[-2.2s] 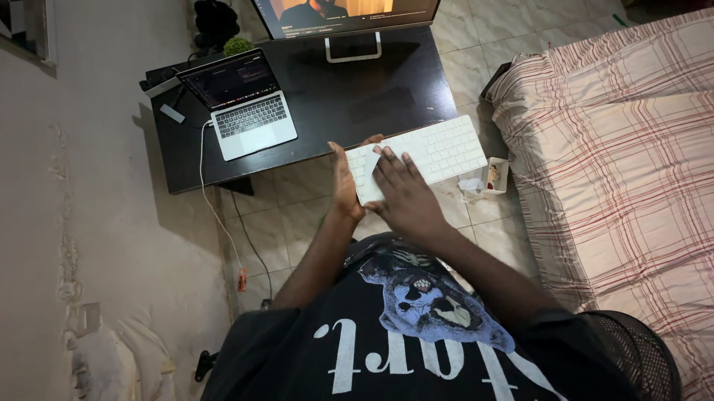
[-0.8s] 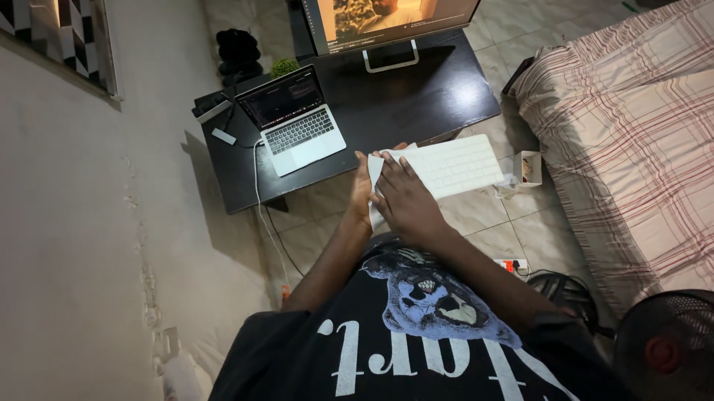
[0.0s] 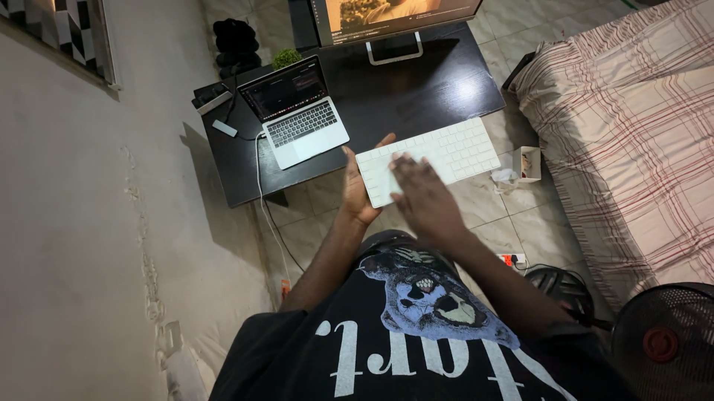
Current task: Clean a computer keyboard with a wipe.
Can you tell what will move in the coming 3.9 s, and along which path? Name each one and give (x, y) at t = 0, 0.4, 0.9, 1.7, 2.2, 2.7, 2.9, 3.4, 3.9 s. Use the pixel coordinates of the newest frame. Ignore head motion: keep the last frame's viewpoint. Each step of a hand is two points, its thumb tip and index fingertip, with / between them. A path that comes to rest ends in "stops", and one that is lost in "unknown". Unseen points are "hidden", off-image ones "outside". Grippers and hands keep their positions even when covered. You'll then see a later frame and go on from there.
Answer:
white wireless keyboard: (428, 162) (430, 164) (411, 161) (424, 166) (426, 168) (426, 170) stops
white cleaning wipe: (402, 169) (399, 160) (428, 167) (403, 172) (395, 173) (405, 170) (390, 170) stops
left hand: (342, 147)/(395, 136) (346, 152)/(396, 144) (329, 151)/(383, 142) (341, 154)/(394, 148) (343, 154)/(396, 149) stops
right hand: (391, 195)/(394, 164) (380, 187)/(382, 154) (411, 192)/(416, 163) (386, 200)/(385, 170) (386, 200)/(384, 173) (388, 195)/(393, 162) (384, 193)/(386, 161) (387, 185)/(389, 153) (371, 199)/(371, 166)

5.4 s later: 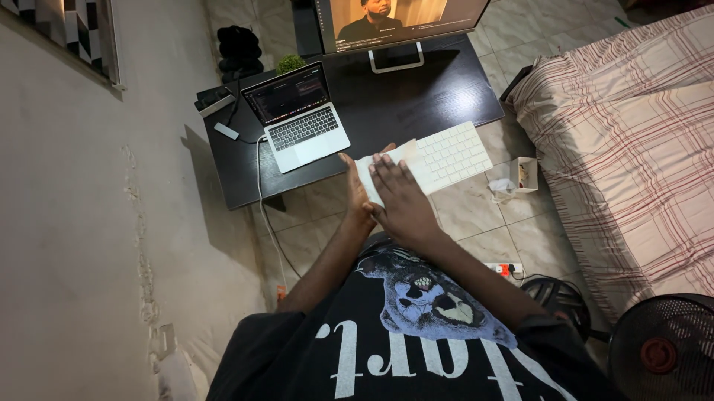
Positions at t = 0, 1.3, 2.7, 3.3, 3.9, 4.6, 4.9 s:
white wireless keyboard: (424, 165) (431, 178) (441, 177) (435, 175) (444, 188) (454, 206) (447, 199)
white cleaning wipe: (387, 165) (445, 157) (436, 171) (463, 173) (469, 173) (483, 190) (484, 173)
left hand: (339, 157)/(393, 145) (382, 165)/(405, 159) (373, 165)/(413, 158) (364, 166)/(404, 157) (376, 170)/(417, 166) (387, 180)/(427, 181) (376, 175)/(417, 173)
right hand: (364, 204)/(373, 165) (430, 175)/(444, 146) (416, 198)/(418, 169) (449, 196)/(454, 171) (450, 190)/(456, 162) (470, 184)/(494, 148) (495, 195)/(508, 171)

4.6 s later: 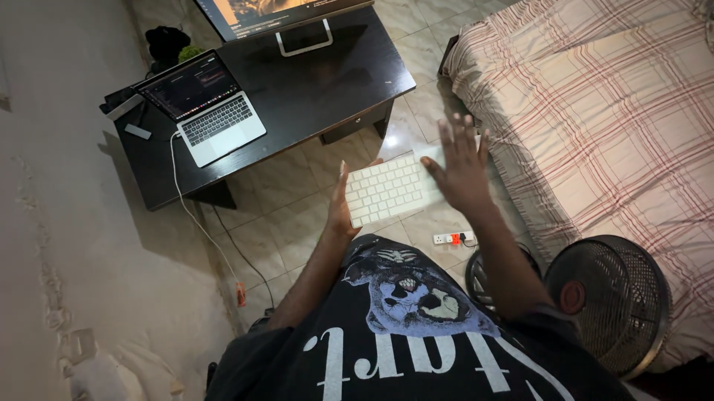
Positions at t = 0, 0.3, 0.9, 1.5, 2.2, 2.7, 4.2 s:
white wireless keyboard: (411, 183) (403, 177) (394, 181) (390, 180) (387, 169) (380, 157) (379, 143)
white cleaning wipe: (437, 164) (436, 147) (434, 164) (434, 165) (435, 151) (433, 138) (381, 158)
left hand: (341, 165)/(383, 162) (329, 162)/(371, 155) (323, 159)/(365, 156) (322, 161)/(362, 156) (334, 174)/(353, 165) (337, 172)/(343, 160) (336, 172)/(347, 163)
right hand: (423, 159)/(442, 121) (449, 167)/(458, 142) (444, 168)/(441, 159) (445, 158)/(449, 169) (454, 147)/(445, 160) (447, 144)/(437, 148) (374, 165)/(370, 158)

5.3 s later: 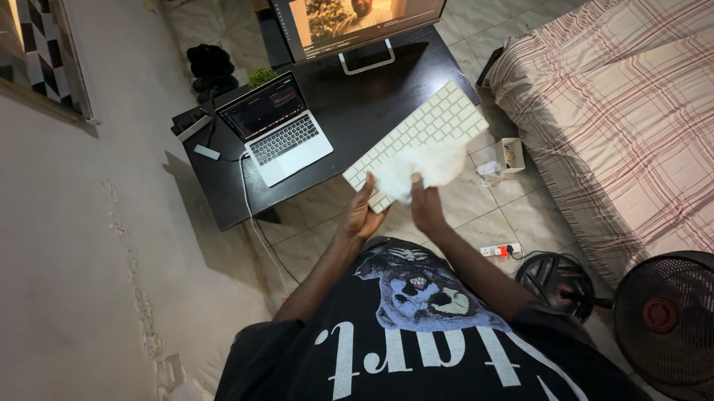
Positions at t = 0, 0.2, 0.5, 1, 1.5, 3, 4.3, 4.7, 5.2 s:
white wireless keyboard: (415, 148) (419, 148) (412, 147) (404, 152) (400, 150) (407, 148) (412, 166) (415, 164) (416, 170)
white cleaning wipe: (421, 167) (419, 169) (428, 159) (421, 165) (420, 165) (420, 164) (453, 147) (401, 193) (463, 148)
left hand: (368, 176)/(382, 166) (368, 177)/(384, 168) (364, 179)/(375, 169) (356, 183)/(369, 174) (352, 183)/(367, 173) (360, 181)/(373, 169) (367, 187)/(383, 177) stops
right hand: (417, 175)/(416, 164) (419, 175)/(416, 166) (421, 170)/(414, 180) (419, 172)/(417, 166) (417, 178)/(415, 168) (429, 171)/(427, 160) (442, 140)/(467, 110) (382, 188)/(412, 143) (440, 160)/(465, 122)

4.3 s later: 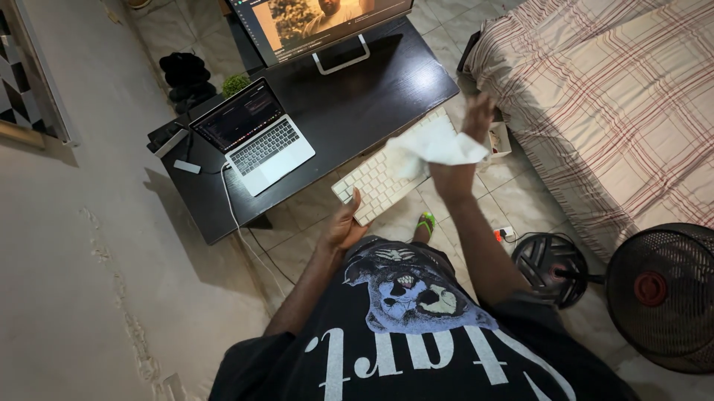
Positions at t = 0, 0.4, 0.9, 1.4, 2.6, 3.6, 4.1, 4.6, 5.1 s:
white wireless keyboard: (397, 168) (400, 165) (402, 172) (400, 196) (395, 181) (403, 166) (401, 142) (400, 153) (385, 141)
white cleaning wipe: (435, 146) (387, 197) (446, 145) (452, 179) (386, 178) (350, 159) (350, 156) (350, 160) (361, 165)
left hand: (354, 193)/(370, 181) (352, 191)/(369, 179) (351, 190)/(372, 181) (349, 187)/(368, 186) (338, 179)/(368, 177) (322, 156)/(364, 149) (312, 132)/(361, 117) (313, 144)/(364, 132) (322, 146)/(350, 131)
right hand: (423, 140)/(444, 108) (368, 194)/(391, 147) (425, 159)/(446, 119) (444, 186)/(438, 182) (398, 178)/(399, 141) (344, 205)/(341, 174) (348, 200)/(342, 170) (343, 204)/(341, 173) (358, 207)/(350, 180)

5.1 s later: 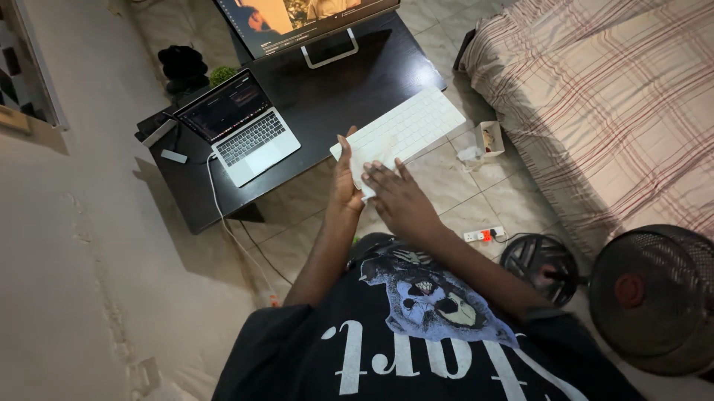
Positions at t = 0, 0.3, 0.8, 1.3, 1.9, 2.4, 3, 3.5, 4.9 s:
white wireless keyboard: (398, 138) (404, 139) (397, 144) (389, 144) (371, 147) (356, 142) (356, 145) (357, 151) (371, 143)
white cleaning wipe: (375, 163) (416, 137) (399, 165) (378, 184) (346, 175) (352, 178) (363, 151) (364, 161) (387, 148)
left hand: (335, 142)/(362, 127) (354, 150)/(364, 131) (363, 166)/(359, 147) (336, 185)/(349, 154) (331, 192)/(332, 162) (333, 181)/(319, 154) (334, 178)/(320, 151) (348, 186)/(331, 154) (373, 186)/(352, 151)
right hand: (370, 205)/(363, 178) (390, 183)/(404, 141) (394, 204)/(387, 169) (403, 221)/(378, 194) (363, 221)/(345, 195) (359, 195)/(342, 165) (364, 183)/(373, 135) (372, 178)/(385, 130) (389, 176)/(403, 126)

